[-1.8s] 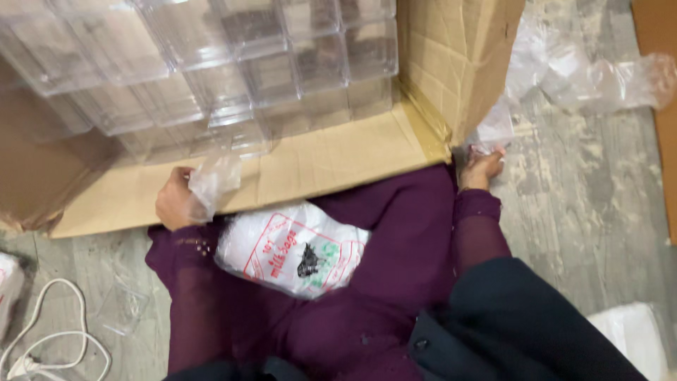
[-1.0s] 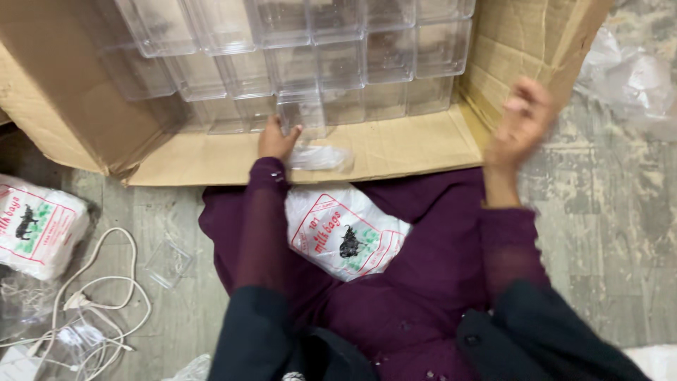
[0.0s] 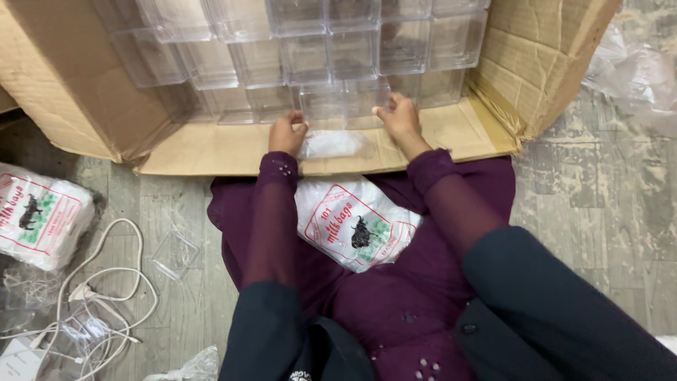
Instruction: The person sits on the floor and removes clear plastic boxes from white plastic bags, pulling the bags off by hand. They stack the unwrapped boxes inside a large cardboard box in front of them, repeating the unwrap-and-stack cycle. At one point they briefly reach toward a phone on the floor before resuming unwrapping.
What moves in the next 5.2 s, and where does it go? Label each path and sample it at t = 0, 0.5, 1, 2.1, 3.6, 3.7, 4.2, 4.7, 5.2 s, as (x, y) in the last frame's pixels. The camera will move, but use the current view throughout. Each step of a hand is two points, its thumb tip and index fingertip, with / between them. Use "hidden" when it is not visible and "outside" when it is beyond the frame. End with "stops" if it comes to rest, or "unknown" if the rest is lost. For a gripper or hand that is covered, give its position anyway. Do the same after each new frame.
clear plastic bag: (332, 144) (254, 108) (221, 99) (299, 140) (237, 94) (229, 93) (317, 136) (304, 138) (278, 105)
clear plastic box: (323, 106) (325, 82) (325, 82) (325, 82) (325, 82) (325, 82) hidden hidden hidden
clear plastic box: (367, 103) (371, 84) (371, 84) (371, 84) (371, 84) (371, 84) hidden hidden hidden
clear plastic box: (457, 42) (457, 44) (442, 103) (424, 95) (424, 95) hidden hidden hidden hidden
clear plastic box: (178, 16) (178, 16) (171, 20) (282, 108) (304, 113) (304, 113) hidden hidden hidden
clear plastic box: hidden hidden outside (473, 57) hidden hidden hidden hidden hidden
clear plastic box: hidden hidden hidden hidden (484, 61) (444, 101) (445, 108) (447, 108) hidden
clear plastic box: hidden hidden hidden hidden (172, 5) (175, 14) (385, 113) (399, 115) (399, 115)
left hand: (313, 115)/(304, 103) (187, 36)/(144, 28) (171, 25)/outside (277, 119)/(262, 106) outside/(143, 3) (173, 13)/(136, 21) (370, 123)/(353, 110) (302, 100)/(295, 93) (242, 43)/(219, 31)
right hand: (369, 104)/(387, 87) (461, 31)/(511, 5) (450, 101)/(465, 76) (473, 60)/(519, 24) (469, 75)/(506, 36) (450, 108)/(471, 72) (447, 114)/(465, 81) (475, 72)/(493, 43) (418, 67)/(435, 34)

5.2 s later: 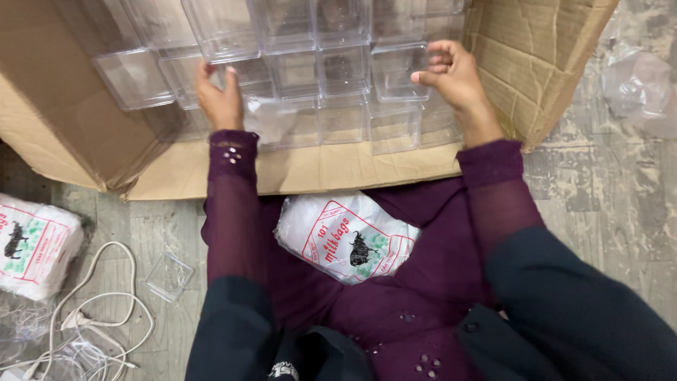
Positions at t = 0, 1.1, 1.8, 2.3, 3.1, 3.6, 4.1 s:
clear plastic bag: (270, 119) (243, 164) (219, 148) (210, 123) (208, 125) (197, 126) (289, 156)
clear plastic box: (400, 72) (397, 122) (397, 122) (397, 122) (397, 122) (397, 122) hidden
clear plastic box: (224, 30) (299, 130) hidden hidden hidden hidden hidden
clear plastic box: hidden (404, 63) (253, 135) (249, 136) (249, 136) (249, 136) hidden
clear plastic box: hidden hidden hidden (416, 14) (484, 117) (454, 128) (454, 137)
clear plastic box: hidden (199, 79) (199, 79) (197, 77) (192, 79) (173, 81) (346, 151)
left hand: (230, 58)/(205, 46) (234, 154)/(227, 147) (192, 120)/(199, 122) (187, 76)/(196, 91) (179, 87)/(189, 95) (156, 96)/(171, 97) (342, 166)/(316, 146)
right hand: (411, 77)/(427, 42) (406, 54)/(437, 7) (270, 135)/(259, 108) (413, 20)/outside (494, 107)/(511, 64) (469, 136)/(475, 97) (342, 201)/(351, 120)

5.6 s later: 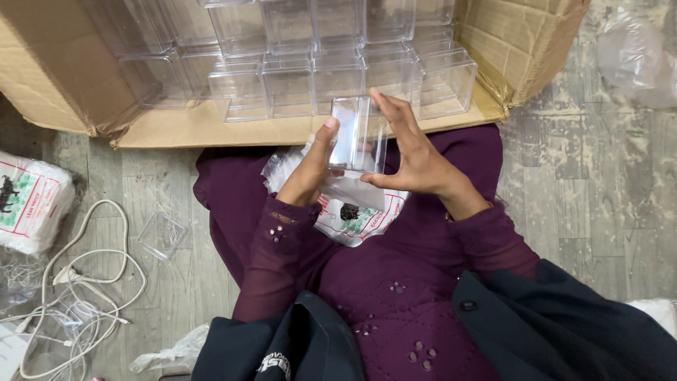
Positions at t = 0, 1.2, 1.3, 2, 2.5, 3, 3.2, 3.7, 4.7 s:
clear plastic bag: (291, 169) (248, 91) (241, 105) (254, 158) (185, 190) (267, 195) (290, 189) (354, 179) (448, 163)
clear plastic box: hidden (411, 16) (399, 19) (340, 98) stops
clear plastic box: hidden outside (200, 21) (242, 99) (243, 94) hidden hidden hidden hidden
clear plastic box: hidden hidden hidden outside (286, 33) (235, 99) (232, 107) stops
left hand: (329, 118)/(356, 120) (225, 6)/outside (211, 29)/(177, 11) (263, 137)/(247, 109) (162, 123)/(151, 115) (226, 108)/(223, 106) (257, 114)/(257, 109) (311, 125)/(319, 134) (413, 117)/(421, 113)
right hand: (362, 182)/(372, 92) (410, 16)/outside (402, 27)/outside outside (291, 48)/outside (267, 89)/(263, 70) (288, 136)/(284, 122) (370, 133)/(364, 142) (479, 119)/(474, 117)

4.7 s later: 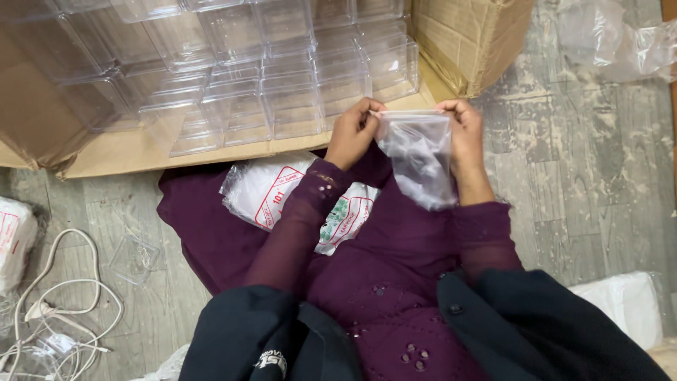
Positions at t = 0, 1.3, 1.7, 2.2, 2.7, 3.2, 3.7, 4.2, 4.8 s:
clear plastic bag: (420, 157) (551, 18) hidden hidden hidden hidden hidden hidden hidden
white printed milk bags packet: (296, 201) (296, 201) (296, 201) (311, 201) (305, 195) (312, 199) stops
left hand: (376, 115)/(383, 110) (320, 119)/(317, 121) (320, 121)/(318, 124) (306, 119)/(308, 116) (254, 170)/(232, 160) (256, 176)/(256, 172) (262, 170)/(262, 169) (269, 171)/(268, 166) (273, 168)/(266, 161)
right hand: (444, 111)/(439, 109) (549, 85)/(552, 74) (414, 123)/(411, 120) (340, 170)/(341, 148) (341, 166)/(340, 149) (342, 166)/(339, 156) stops

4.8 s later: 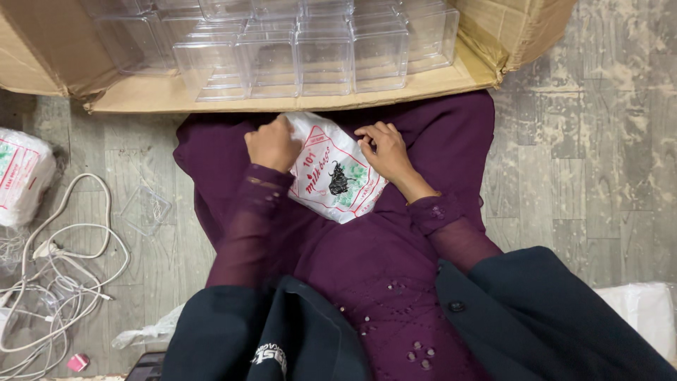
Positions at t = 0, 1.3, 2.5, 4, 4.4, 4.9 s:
white printed milk bags packet: (330, 169) (341, 195) stops
left hand: (293, 138)/(286, 130) (242, 133)/(220, 117) (296, 145)/(306, 120) (125, 330)/outside (103, 334)/outside (112, 353)/outside
right hand: (361, 143)/(358, 134) (393, 92)/(355, 95) (355, 108)/(347, 105) (339, 101)/(335, 88) (345, 99)/(341, 88) (345, 99)/(340, 88)

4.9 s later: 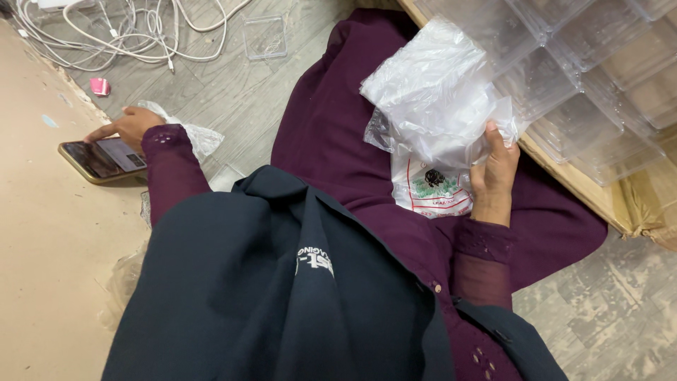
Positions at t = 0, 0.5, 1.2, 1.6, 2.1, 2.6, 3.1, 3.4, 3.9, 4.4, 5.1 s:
bunch of translucent white plastic bags: (436, 93) (438, 93) (437, 99) (441, 112) (430, 142) (429, 139) (409, 137) (401, 136) (407, 124) (407, 131) (417, 115)
left hand: (123, 107)/(76, 142) (129, 109)/(82, 145) (212, 48)/(163, 29) (450, 38)/(457, 20) (460, 96)/(458, 107) (406, 108)/(418, 103) (394, 111)/(405, 101) (393, 109)/(396, 104) (386, 105)/(400, 95) (413, 100)/(463, 104) (466, 181)/(471, 161)
right hand: (490, 125)/(492, 113) (491, 125)/(494, 114) (492, 128)/(494, 118) (485, 137)/(484, 128) (494, 143)/(493, 120) (486, 142)/(478, 130) (473, 136)/(469, 127) (472, 134)/(465, 127) (470, 130)/(463, 129) (476, 134)/(470, 129) (492, 133)/(488, 134)

